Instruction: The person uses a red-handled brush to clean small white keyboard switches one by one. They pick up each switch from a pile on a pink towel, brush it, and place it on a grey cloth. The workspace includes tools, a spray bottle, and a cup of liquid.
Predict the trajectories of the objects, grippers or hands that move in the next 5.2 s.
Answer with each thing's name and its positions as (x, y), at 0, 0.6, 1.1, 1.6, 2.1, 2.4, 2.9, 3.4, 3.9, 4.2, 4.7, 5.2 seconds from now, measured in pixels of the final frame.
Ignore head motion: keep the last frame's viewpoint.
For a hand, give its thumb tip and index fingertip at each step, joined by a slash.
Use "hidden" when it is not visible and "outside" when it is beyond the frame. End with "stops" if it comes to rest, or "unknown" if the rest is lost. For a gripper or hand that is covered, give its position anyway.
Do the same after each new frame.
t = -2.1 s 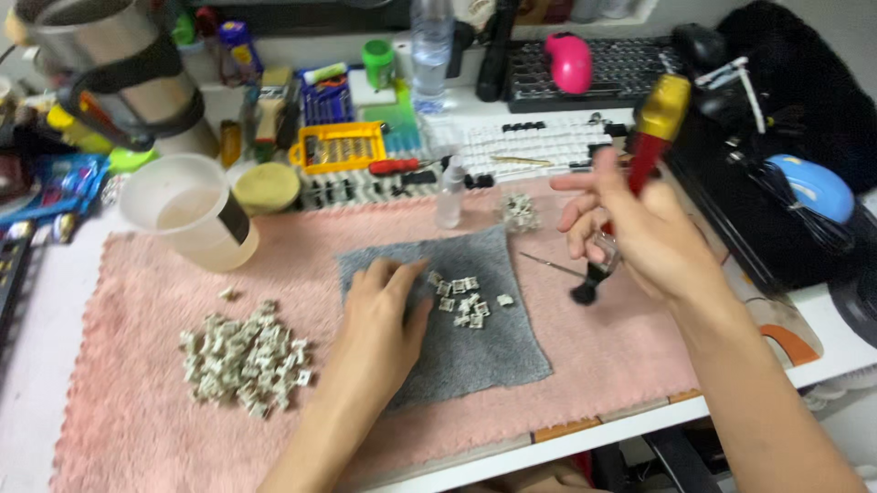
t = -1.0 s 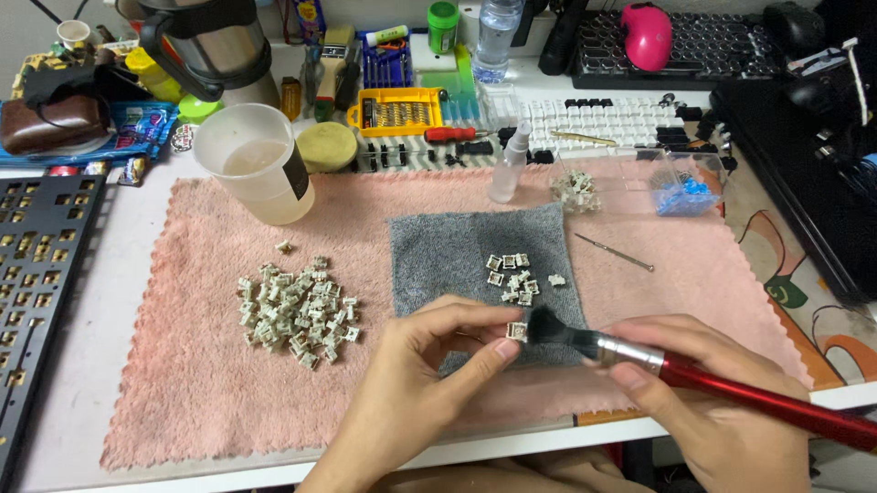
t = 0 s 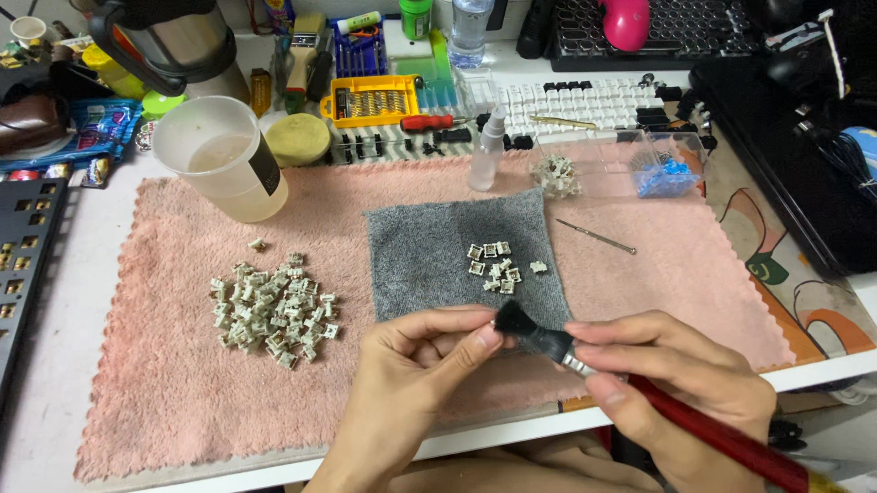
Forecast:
red-handled brush: (671, 408) (662, 399) (645, 394) (676, 372) (640, 431) (637, 405) (632, 397) (726, 357) (670, 414) (656, 406) (661, 386) (720, 345)
small white keyboard switch: (493, 325) hidden hidden (498, 319) (497, 319) (497, 319) (496, 319) (510, 333) (503, 332) (482, 324) (454, 313) (432, 304)
left hand: (495, 340)/(495, 319) (489, 341)/(488, 328) (491, 341)/(488, 329) (488, 335)/(493, 319) (496, 338)/(501, 324) (493, 334)/(494, 322) (490, 333)/(494, 321) (498, 348)/(506, 332) (499, 345)/(498, 332) (497, 344)/(496, 330) (486, 328)/(478, 298) (446, 318)/(433, 287)
right hand: (590, 377)/(576, 356) (573, 370)/(558, 360) (567, 374)/(552, 359) (598, 331)/(602, 313) (556, 402)/(556, 375) (558, 378)/(555, 352) (560, 364)/(557, 330) (667, 314)/(663, 307) (589, 382)/(585, 364) (579, 385)/(572, 359) (576, 355)/(569, 340) (641, 301)/(635, 290)

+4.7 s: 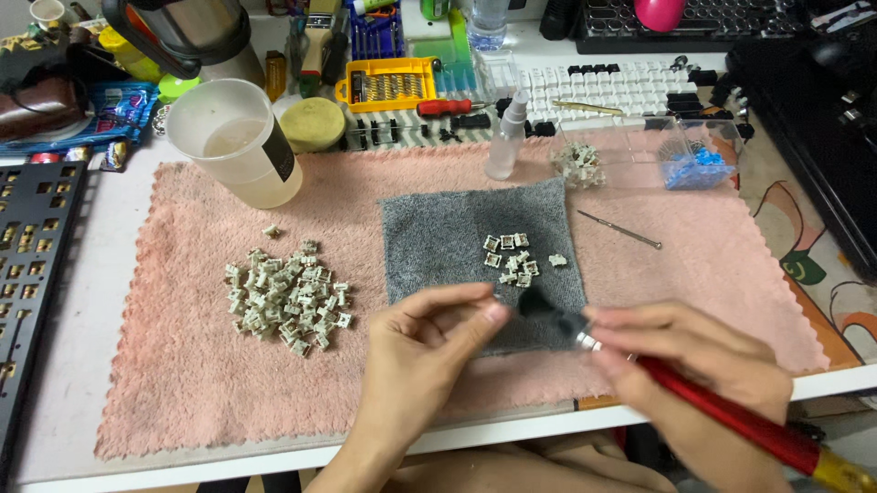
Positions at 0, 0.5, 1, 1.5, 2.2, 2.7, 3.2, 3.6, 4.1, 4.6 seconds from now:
red-handled brush: (685, 390) (751, 349) (692, 407) (690, 419) (706, 417) (703, 410) (689, 426) (724, 406) (767, 386) (777, 372)
small white keyboard switch: (467, 305) (444, 295) (502, 317) (511, 322) (514, 321) (512, 317) (519, 309) (512, 300) (608, 130) hidden
left hand: (500, 322)/(492, 291) (458, 310)/(446, 277) (504, 327)/(507, 307) (502, 324)/(512, 315) (511, 338)/(527, 318) (507, 332)/(531, 317) (511, 327)/(519, 309) (506, 323)/(494, 304) (623, 140)/(629, 123) (477, 256)/(480, 226)
right hand: (594, 353)/(588, 338) (666, 299)/(660, 287) (604, 377)/(594, 352) (595, 379)/(586, 368) (612, 375)/(604, 362) (611, 372)/(601, 356) (590, 369)/(591, 376) (619, 365)/(621, 349) (652, 337)/(648, 329) (662, 321)/(652, 315)

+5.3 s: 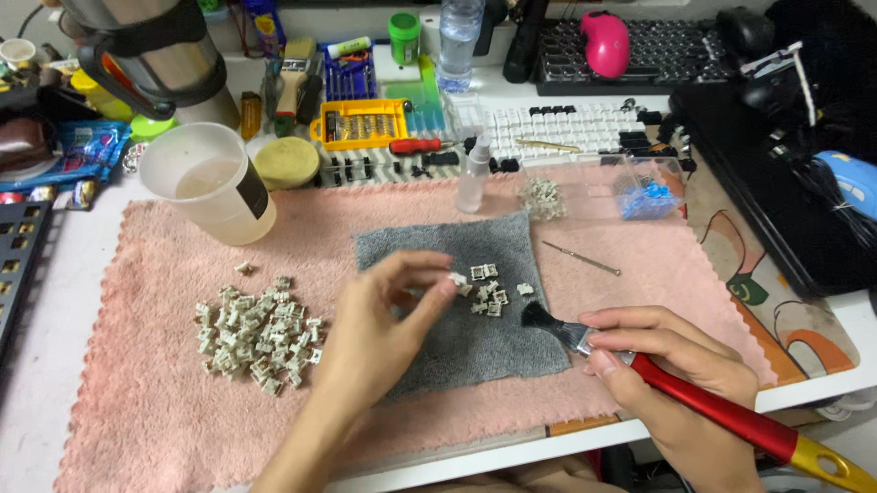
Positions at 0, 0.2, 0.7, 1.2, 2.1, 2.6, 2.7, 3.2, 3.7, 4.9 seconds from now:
red-handled brush: (688, 393) (663, 405) (660, 398) (676, 411) (660, 419) (657, 417) (663, 411) (678, 389) (694, 390) (663, 399)
small white keyboard switch: (456, 279) (475, 315) (488, 343) (489, 351) (492, 358) (505, 355) (510, 354) (526, 336) hidden (502, 348)
left hand: (454, 291)/(455, 264) (473, 331)/(483, 307) (483, 369)/(483, 340) (486, 376)/(492, 337) (499, 374)/(488, 355) (512, 365)/(507, 350) (518, 366)/(512, 343) (535, 347)/(529, 332) (528, 338)/(522, 319) (507, 366)/(510, 345)
right hand: (596, 357)/(589, 345) (561, 384)/(566, 358) (568, 372)/(567, 360) (574, 383)/(586, 343) (568, 383)/(568, 361) (572, 383)/(566, 351) (575, 379)/(573, 350) (584, 352)/(581, 333) (588, 347)/(578, 328) (577, 371)/(568, 343)

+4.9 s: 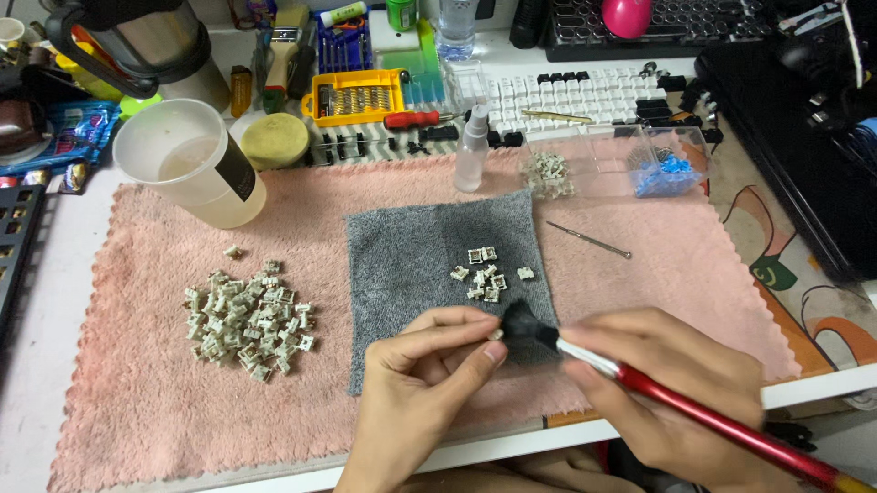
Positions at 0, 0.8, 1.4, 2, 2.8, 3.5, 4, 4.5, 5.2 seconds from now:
red-handled brush: (665, 396) (691, 361) (686, 406) (723, 393) (706, 341) (707, 329) (717, 332) (712, 350) (721, 381)
small white keyboard switch: (496, 334) (493, 342) (495, 352) (492, 325) hidden hidden hidden hidden hidden
small white keyboard switch: (459, 273) (459, 273) (459, 273) (459, 273) (459, 273) (459, 273) (477, 289) (487, 316) (504, 306)
left hand: (499, 354)/(502, 331) (491, 361)/(460, 277) (497, 367)/(458, 274) (496, 343)/(452, 261) (552, 164)/(588, 104) (468, 286)/(463, 255) (468, 303)/(482, 283) (500, 332)/(487, 305) (507, 331)/(497, 299)
right hand: (571, 362)/(562, 332) (588, 354)/(567, 339) (582, 386)/(579, 357) (588, 373)/(574, 340) (590, 329)/(579, 307) (590, 318)/(577, 304) (604, 318)/(586, 300) (594, 329)/(573, 298) (600, 348)/(592, 307)

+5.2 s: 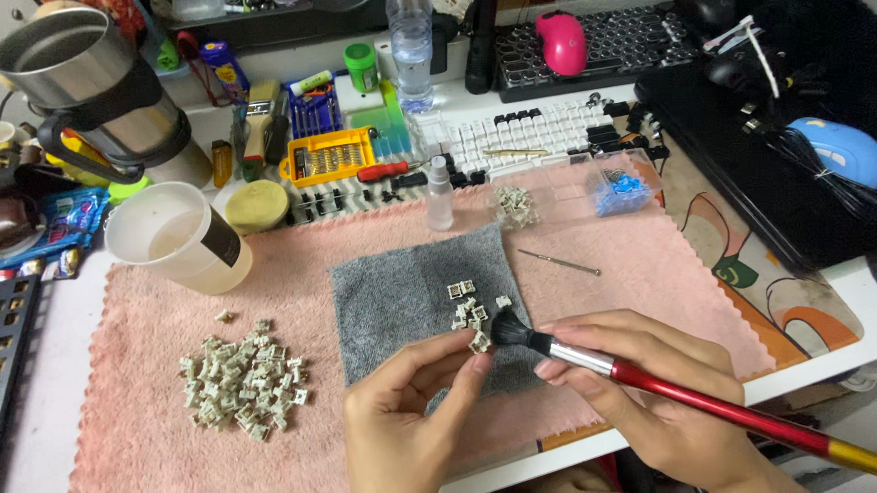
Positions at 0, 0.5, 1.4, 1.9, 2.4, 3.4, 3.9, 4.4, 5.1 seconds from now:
red-handled brush: (674, 392) (669, 394) (638, 415) (640, 420) (653, 376) (663, 376) (655, 372) (659, 377) (683, 353)
small white keyboard switch: (481, 342) (488, 348) hidden hidden (481, 359) (478, 381) (472, 378) (469, 379) (465, 355)
left hand: (485, 366)/(473, 337) (488, 368)/(486, 348) (474, 363)/(469, 354) (468, 360)/(469, 354) (475, 375)/(472, 374) (482, 395)/(436, 311) (476, 387)/(429, 307) (474, 392)/(425, 302) (472, 367)/(431, 306)
right hand: (566, 374)/(553, 336) (567, 370)/(543, 342) (540, 389)/(522, 355) (542, 393)/(522, 363) (562, 358)/(542, 335) (583, 401)/(562, 368) (580, 402)/(553, 373) (565, 407)/(543, 380) (584, 376)/(549, 363)

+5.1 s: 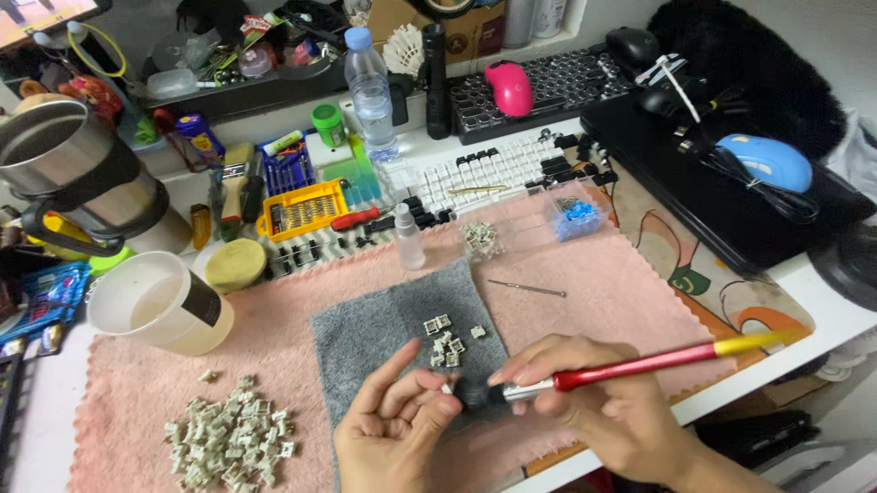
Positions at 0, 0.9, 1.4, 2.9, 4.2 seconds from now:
red-handled brush: (628, 367) (627, 355) (634, 347) (583, 302) (501, 318)
small white keyboard switch: (447, 389) (457, 383) (470, 395) (473, 377) hidden
left hand: (454, 400)/(411, 344) (459, 392)/(400, 333) (469, 405)/(403, 334) (464, 385)/(442, 337) (401, 385)/(393, 439)
right hand: (544, 397)/(516, 389) (543, 392)/(517, 376) (557, 391)/(530, 379) (553, 344)/(528, 334) (472, 348)/(471, 329)

